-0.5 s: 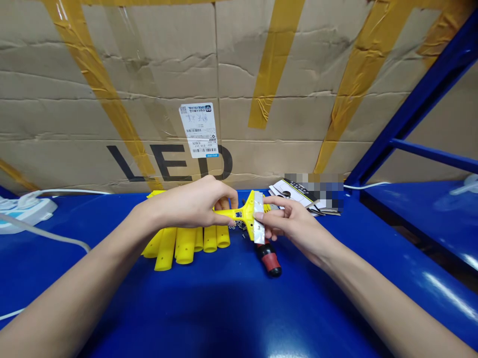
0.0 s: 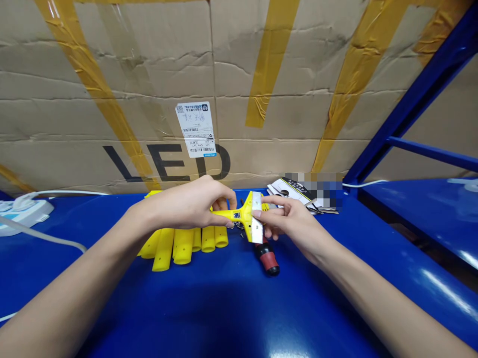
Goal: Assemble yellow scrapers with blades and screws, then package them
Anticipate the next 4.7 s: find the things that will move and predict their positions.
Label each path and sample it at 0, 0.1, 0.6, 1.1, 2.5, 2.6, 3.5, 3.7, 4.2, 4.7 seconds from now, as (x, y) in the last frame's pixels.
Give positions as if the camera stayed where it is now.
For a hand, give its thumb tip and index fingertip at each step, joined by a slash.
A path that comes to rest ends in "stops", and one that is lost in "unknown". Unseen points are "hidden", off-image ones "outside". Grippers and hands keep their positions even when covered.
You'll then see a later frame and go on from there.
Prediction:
yellow scraper handle: (226, 215) (226, 214) (211, 207) (213, 211) (221, 215) (221, 214) (223, 214) (222, 214) (220, 224) (188, 210)
metal scraper blade: (257, 217) (257, 217) (238, 208) (242, 211) (248, 232) (248, 232) (262, 219) (260, 219) (252, 218) (218, 208)
yellow plastic clamp plate: hidden hidden (268, 208) (268, 208) (252, 216) (251, 216) (253, 218) (252, 218) (244, 219) (211, 208)
left hand: (235, 225)/(230, 216) (233, 223)/(229, 215) (218, 212)/(213, 206) (222, 216)/(217, 211) (228, 222)/(223, 218) (230, 222)/(225, 217) (237, 222)/(254, 217) (232, 222)/(252, 215) (223, 226)/(241, 218) (192, 216)/(206, 210)
right hand: (249, 212)/(250, 201) (250, 208)/(251, 201) (274, 207)/(269, 204) (276, 208)/(269, 201) (249, 221)/(260, 209) (249, 221)/(260, 205) (249, 219)/(255, 204) (246, 222)/(254, 203) (239, 224)/(246, 206) (249, 220)/(244, 216)

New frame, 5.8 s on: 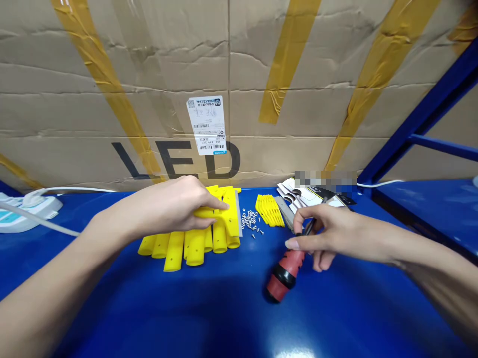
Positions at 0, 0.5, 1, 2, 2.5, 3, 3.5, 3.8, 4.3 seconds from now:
yellow scraper handle: (205, 213) (207, 213) (204, 211) (196, 208) (198, 211) (202, 215) (206, 214) (204, 212) (197, 212)
metal scraper blade: (238, 213) (241, 214) (237, 210) (227, 207) (229, 212) (233, 217) (243, 221) (242, 220) (229, 214)
yellow plastic clamp plate: (231, 212) (233, 213) (230, 210) (219, 208) (221, 212) (225, 217) (233, 217) (232, 215) (221, 214)
red and black screwdriver: (292, 261) (275, 248) (270, 255) stops
left hand: (214, 219)/(229, 215) (218, 219)/(230, 214) (211, 217)/(225, 208) (202, 214)/(216, 207) (202, 218)/(219, 212) (207, 221)/(224, 217) (213, 218)/(230, 214) (210, 217)/(228, 212) (200, 218)/(217, 214)
right hand: (282, 244)/(295, 232) (281, 235)/(290, 241) (263, 222)/(264, 229) (248, 227)/(248, 234) (249, 224)/(248, 231) (246, 225)/(250, 233) (241, 203)/(237, 207) (243, 207)/(232, 205) (246, 217)/(243, 220)

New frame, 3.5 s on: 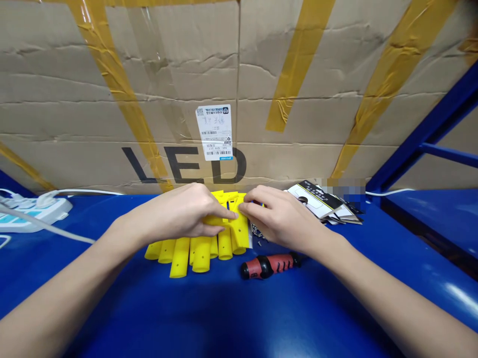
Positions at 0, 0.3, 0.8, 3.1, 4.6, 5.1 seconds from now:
yellow scraper handle: (214, 221) (211, 219) (205, 218) hidden (205, 229) (202, 231)
metal scraper blade: (250, 229) (249, 227) (236, 221) (261, 211) (253, 193) (255, 192)
yellow plastic clamp plate: (240, 225) (239, 223) (228, 221) (253, 214) hidden hidden
small silver screw: hidden hidden hidden hidden (265, 223) (258, 209)
left hand: (220, 225)/(237, 221) (217, 224)/(235, 219) (207, 224)/(224, 221) unknown
right hand: (249, 210)/(244, 214) (251, 215)/(239, 212) (253, 224)/(249, 227) (252, 224)/(261, 220) (272, 226)/(278, 226) (260, 212)/(275, 214)

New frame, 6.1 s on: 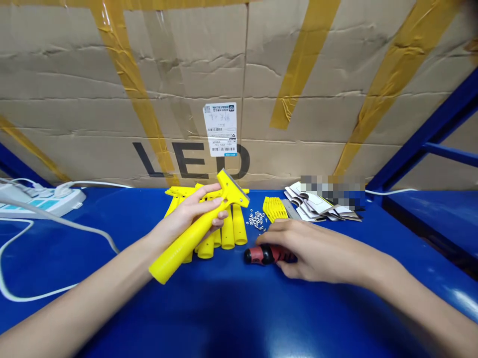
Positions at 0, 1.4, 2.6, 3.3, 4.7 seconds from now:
yellow scraper handle: (194, 235) (192, 240) (229, 251) (237, 263) (225, 257)
red and black screwdriver: (276, 254) (302, 208) (318, 204) (322, 211) (311, 210)
left hand: (223, 199)/(226, 184) (227, 200)/(220, 186) (259, 208)/(239, 192) (265, 216)/(242, 201) (257, 210)/(233, 197)
right hand: (290, 260)/(263, 256) (301, 204)/(320, 200) (336, 198)/(326, 199) (339, 196)/(330, 205) (330, 202)/(319, 200)

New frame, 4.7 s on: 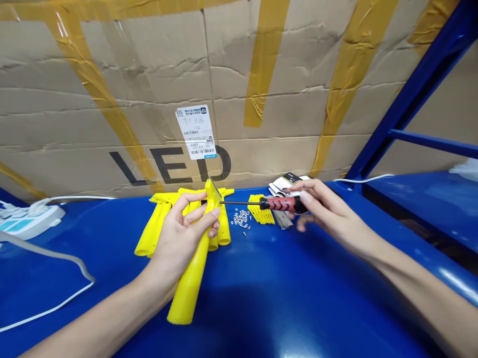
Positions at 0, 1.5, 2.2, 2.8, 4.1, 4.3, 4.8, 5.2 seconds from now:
yellow scraper handle: (198, 259) (199, 263) (197, 264) (189, 260) (191, 262) (192, 262) (205, 267) (204, 272)
red and black screwdriver: (284, 204) (284, 207) (286, 209) (286, 208) (257, 222) (262, 224) (274, 209) (270, 210)
left hand: (228, 209)/(208, 198) (227, 211)/(209, 201) (227, 212)/(210, 202) (223, 206)/(204, 194) (224, 210)/(205, 200) (224, 209)/(206, 201) (243, 221)/(231, 209) (245, 225)/(236, 212)
right hand: (298, 195)/(292, 194) (298, 193)/(292, 201) (286, 217)/(282, 203) (288, 199)/(279, 198) (255, 237)/(264, 233) (258, 241)/(271, 237) (244, 213)/(247, 211) (240, 214)/(241, 211)

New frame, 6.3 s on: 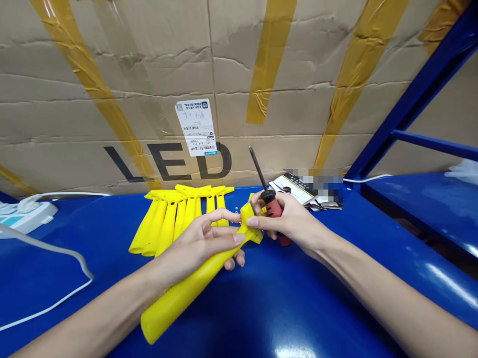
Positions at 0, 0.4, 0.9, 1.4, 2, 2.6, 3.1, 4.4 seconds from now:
yellow scraper handle: (205, 272) (203, 272) (197, 264) (197, 268) (198, 272) (199, 269) (193, 265) (192, 271)
metal scraper blade: hidden (248, 212) (229, 204) (226, 200) hidden hidden hidden hidden
red and black screwdriver: (273, 208) (268, 211) (294, 211) (292, 209) (292, 200) (296, 196) (287, 196) (284, 196)
small silver screw: (246, 220) (238, 212) (222, 204) (223, 205) (222, 202) (223, 199) hidden hidden
left hand: (251, 233)/(243, 222) (244, 228)/(230, 212) (222, 217)/(215, 205) (224, 218)/(215, 205) (225, 213)/(210, 203) (231, 213)/(213, 202) (227, 211)/(209, 202) (218, 209)/(203, 204)
right hand: (244, 224)/(252, 205) (248, 213)/(249, 199) (290, 222)/(283, 207) (288, 221)/(280, 208) (302, 178)/(296, 192) (312, 176)/(307, 187) (301, 187)/(299, 188) (301, 182)/(294, 187)

